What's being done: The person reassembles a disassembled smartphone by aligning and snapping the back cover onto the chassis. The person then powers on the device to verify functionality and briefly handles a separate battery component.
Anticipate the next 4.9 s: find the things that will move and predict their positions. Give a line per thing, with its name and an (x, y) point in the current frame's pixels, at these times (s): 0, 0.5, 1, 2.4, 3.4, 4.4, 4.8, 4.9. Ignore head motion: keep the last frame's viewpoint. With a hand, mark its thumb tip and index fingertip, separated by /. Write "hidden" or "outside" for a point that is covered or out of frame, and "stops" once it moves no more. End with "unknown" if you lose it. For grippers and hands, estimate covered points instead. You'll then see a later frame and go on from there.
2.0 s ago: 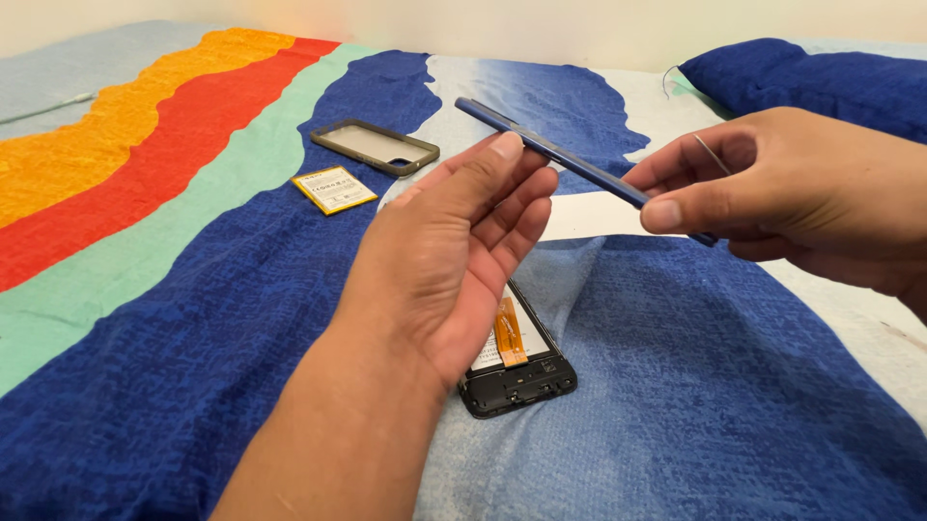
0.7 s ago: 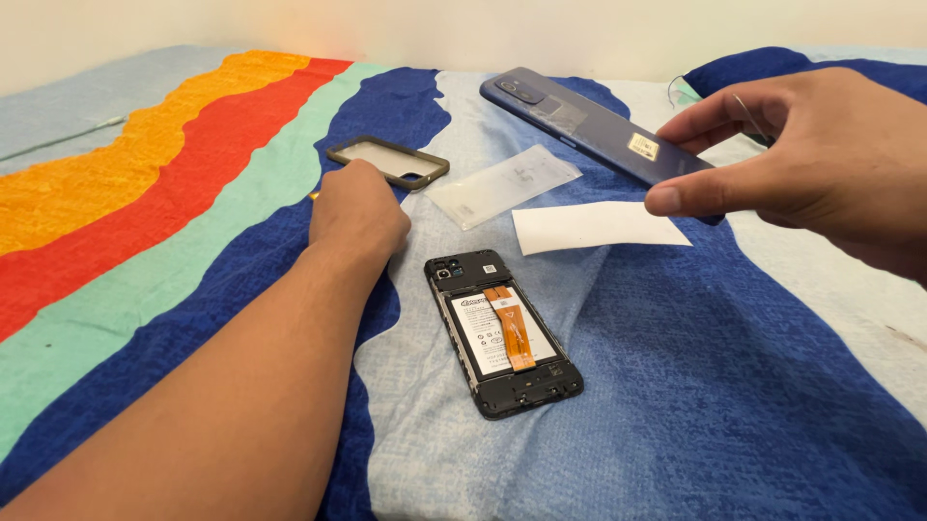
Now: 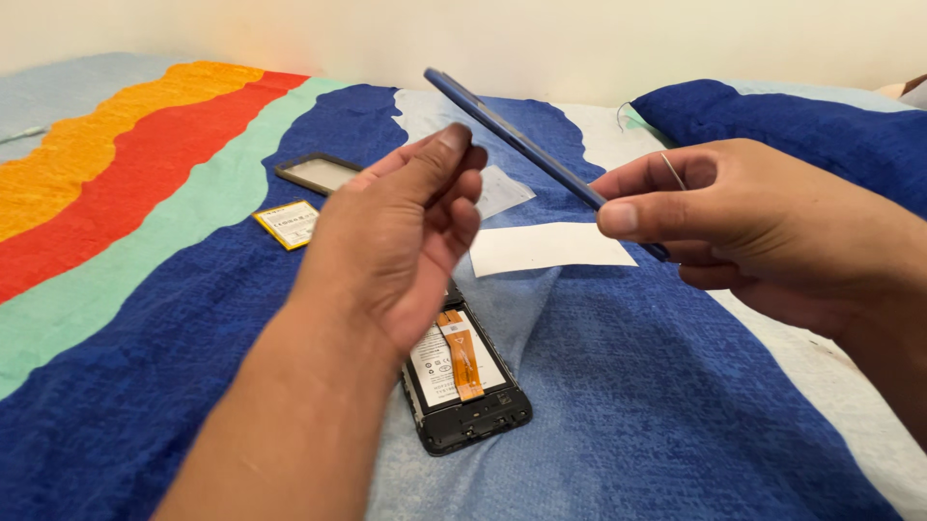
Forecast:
blue phone back cover: (543, 161) (560, 151) (559, 151) (563, 148) (550, 150) (554, 142) stops
thin metal ejector pin: (674, 171) (688, 162) (683, 162) (693, 150) (691, 141) (694, 137) (701, 130) (702, 131)
left hand: (453, 137)/(462, 143) (498, 143)/(513, 148) (498, 130)/(517, 144) (523, 143)/(529, 156) (518, 158)/(528, 164) (519, 144)/(523, 149) (514, 138)/(513, 142) (513, 137)/(520, 146)
right hand: (609, 219)/(610, 205) (631, 203)/(629, 192) (633, 197)/(629, 195) (631, 205)/(621, 182) (619, 204)/(624, 167) (624, 200)/(624, 161) stops

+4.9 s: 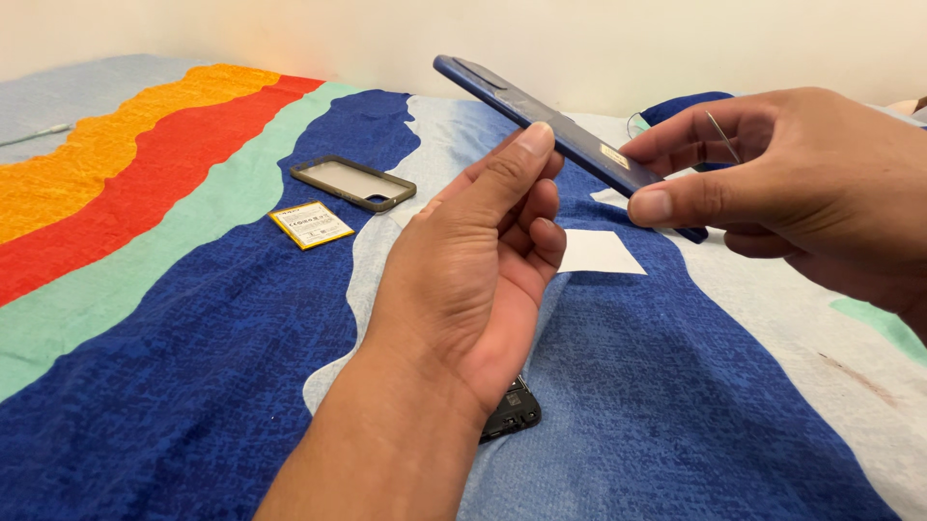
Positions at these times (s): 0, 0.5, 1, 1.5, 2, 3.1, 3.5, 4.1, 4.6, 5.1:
blue phone back cover: (569, 142) (570, 143) (566, 146) (530, 203) (538, 232) (506, 254) (503, 255) (485, 249) (501, 248) (510, 263)
black smartphone chassis with screen: (513, 407) (513, 407) (513, 407) (513, 407) (495, 355) (461, 284) hidden hidden hidden hidden
thin metal ejector pin: (723, 137) (730, 125) (722, 124) (658, 200) (654, 230) (619, 250) (614, 249) (613, 263) (637, 248) (642, 255)
left hand: (534, 135)/(539, 145) (503, 147)/(536, 153) (534, 158)/(536, 160) (436, 253)/(450, 264) (398, 325)/(422, 330) (421, 244)/(474, 241) (429, 243)/(481, 231) (420, 245)/(460, 229) (424, 243)/(461, 246) (374, 228)/(419, 242)
right hand: (637, 206)/(641, 161) (637, 210)/(655, 148) (623, 226)/(643, 149) (567, 284)/(620, 206) (564, 299)/(625, 244) (523, 329)/(585, 248) (527, 336)/(579, 246) (527, 309)/(562, 248) (588, 249)/(593, 287) (602, 258)/(602, 291)

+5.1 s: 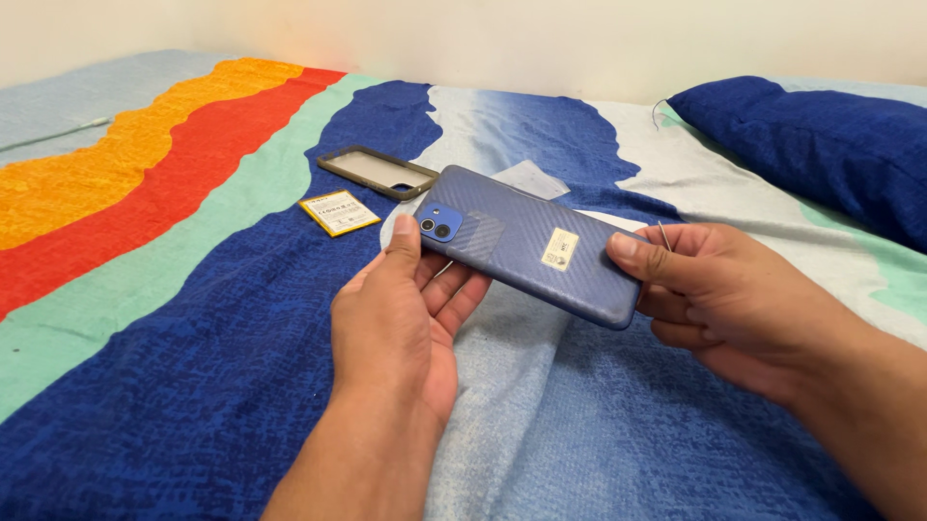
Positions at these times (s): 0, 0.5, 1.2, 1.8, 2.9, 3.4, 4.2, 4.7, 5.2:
blue phone back cover: (529, 245) (533, 247) (520, 295) (524, 307) (565, 257) (566, 253) (532, 278) (498, 273) (527, 245)
black smartphone chassis with screen: hidden hidden hidden hidden hidden hidden hidden (487, 277) (466, 288)
thin metal ejector pin: (663, 236) (665, 230) (657, 253) hidden (682, 181) (706, 184) hidden hidden hidden
left hand: (396, 210)/(439, 225) (399, 215)/(441, 226) (404, 209)/(430, 220) (415, 213)/(441, 218) (435, 216)/(462, 215) (426, 217)/(460, 212) (499, 243)/(522, 237) (473, 222)/(512, 237) (402, 231)/(444, 210)
right hand: (622, 239)/(622, 272) (630, 230)/(633, 270) (614, 256)/(607, 296) (609, 273)/(628, 320) (599, 220)/(590, 235) (603, 233)/(599, 226) (555, 252)/(557, 258) (501, 294)/(504, 281) (535, 311)/(537, 348)

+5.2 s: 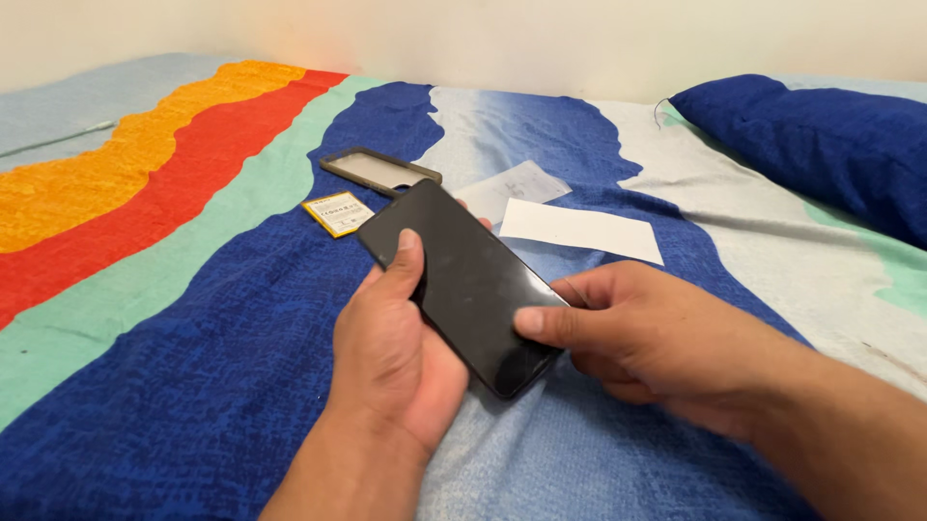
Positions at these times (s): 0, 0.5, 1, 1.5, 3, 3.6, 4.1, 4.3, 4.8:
blue phone back cover: (528, 242) (556, 215) (575, 239) (580, 262) hidden (548, 352) (556, 347) (557, 346) hidden
black smartphone chassis with screen: (466, 287) (552, 267) (575, 284) (580, 299) (543, 313) (548, 319) (558, 314) (558, 313) (465, 306)
thin metal ejector pin: hidden (728, 196) (760, 197) (721, 221) (676, 279) (653, 276) (662, 273) (663, 272) (585, 270)
left hand: (402, 230)/(444, 208) (463, 237)/(468, 216) (520, 267)/(527, 255) (559, 277)/(556, 267) (484, 377)/(455, 287) (392, 331)/(345, 288) (178, 299)/(153, 301) (138, 292)/(120, 301) (62, 286)/(53, 304)
right hand: (536, 309)/(539, 346) (669, 202)/(646, 230) (674, 220)/(647, 231) (635, 265)/(619, 249) (637, 347)/(657, 313) (608, 375)/(605, 291) (611, 371)/(616, 293) (614, 372)/(617, 294) (502, 369)/(547, 299)

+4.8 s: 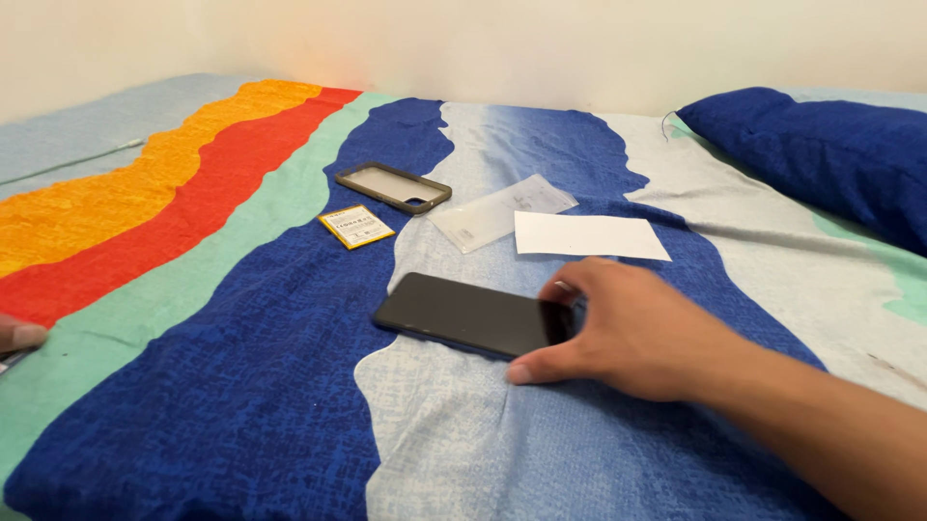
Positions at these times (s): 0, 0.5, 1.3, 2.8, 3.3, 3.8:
black smartphone chassis with screen: (475, 317) (429, 304) (489, 307) (561, 276) (551, 276) (544, 275)
thin metal ejector pin: (591, 283) (509, 280) (542, 278) (625, 258) hidden hidden
SIM card tray: hidden (179, 300) (335, 275) (484, 260) (479, 256) hidden
left hand: (101, 295)/(92, 312) (188, 272)/(177, 282) (313, 255)/(310, 256) (468, 259)/(469, 263) (465, 252)/(465, 252) (465, 255)/(465, 254)
right hand: (510, 378)/(555, 311) (448, 363)/(506, 314) (502, 360)/(557, 322) (573, 338)/(634, 301) (560, 339)/(621, 303) (553, 343)/(617, 282)

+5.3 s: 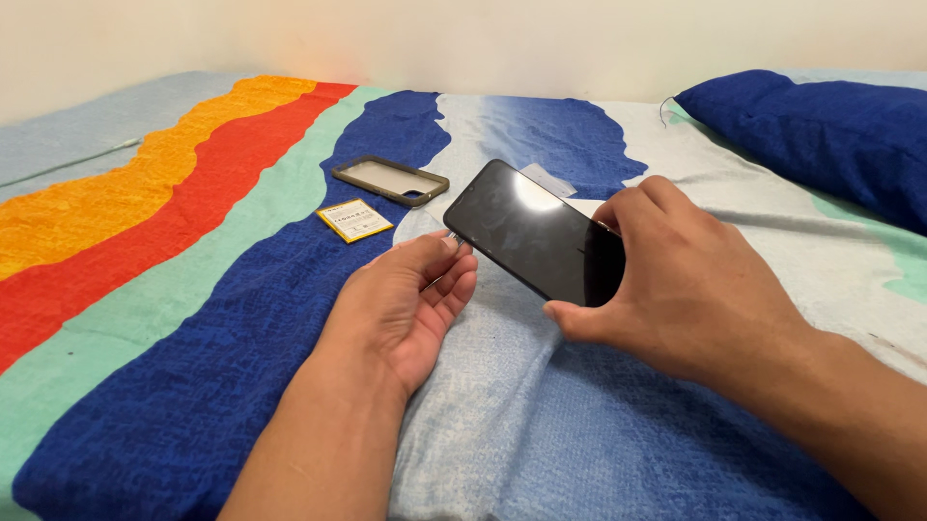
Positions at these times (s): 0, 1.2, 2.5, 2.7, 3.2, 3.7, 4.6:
blue phone back cover: hidden hidden hidden hidden hidden (510, 209) (513, 248)
black smartphone chassis with screen: (540, 240) (515, 269) (522, 220) (523, 220) (515, 265) (505, 238) (506, 259)
left hand: (448, 242)/(450, 242) (448, 238)/(484, 239) (501, 267)/(528, 289) (498, 276)/(520, 293) (431, 231)/(446, 230) (458, 212)/(463, 214) (492, 237)/(467, 206)
right hand: (556, 317)/(616, 229) (625, 284)/(632, 290) (570, 243)/(560, 267) (563, 258)/(557, 283) (592, 248)/(580, 282) (588, 249)/(576, 237) (544, 279)/(515, 257)

